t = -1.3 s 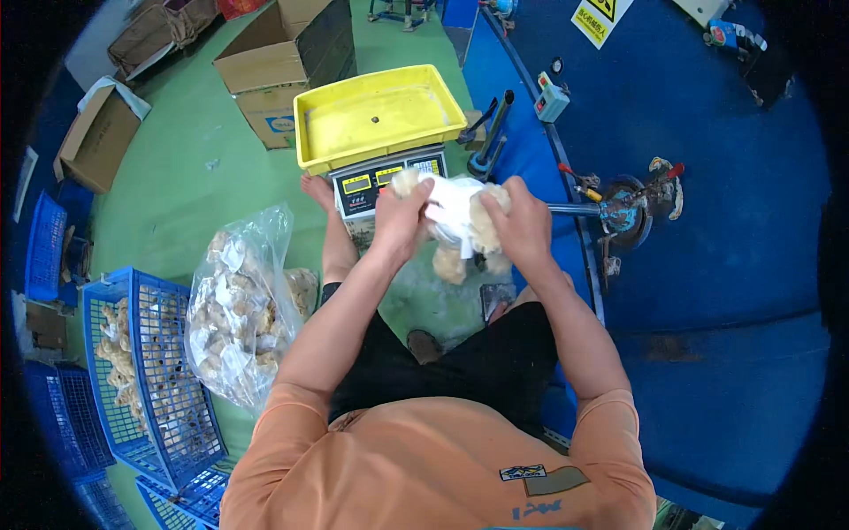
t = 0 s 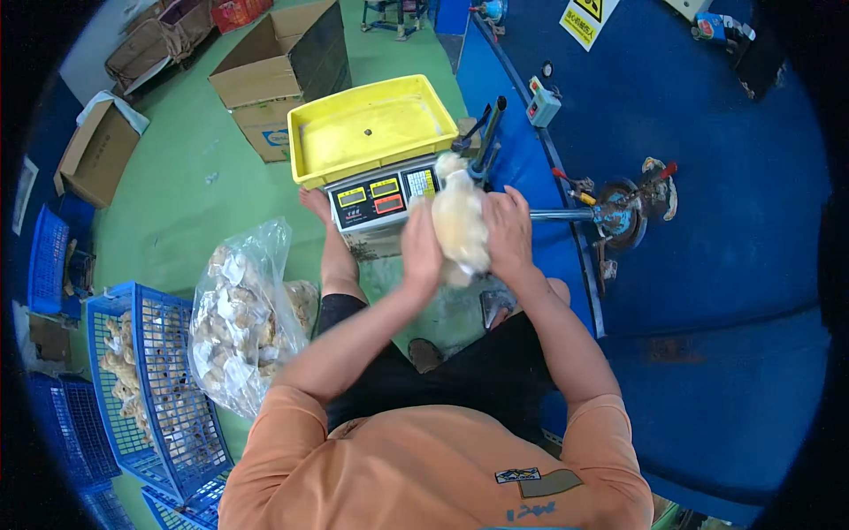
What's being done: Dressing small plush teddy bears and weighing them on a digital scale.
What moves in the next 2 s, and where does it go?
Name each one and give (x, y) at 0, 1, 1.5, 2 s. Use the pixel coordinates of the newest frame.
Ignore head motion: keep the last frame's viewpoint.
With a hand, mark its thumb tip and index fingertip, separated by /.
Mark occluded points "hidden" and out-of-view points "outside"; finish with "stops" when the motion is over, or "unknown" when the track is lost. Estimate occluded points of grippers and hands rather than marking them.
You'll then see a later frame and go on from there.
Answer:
left hand: (435, 201)/(444, 202) (435, 220)/(442, 203) (459, 229)/(447, 194) (471, 233)/(458, 202)
right hand: (473, 220)/(478, 189) (475, 218)/(479, 195) (479, 222)/(485, 198) (458, 235)/(470, 192)

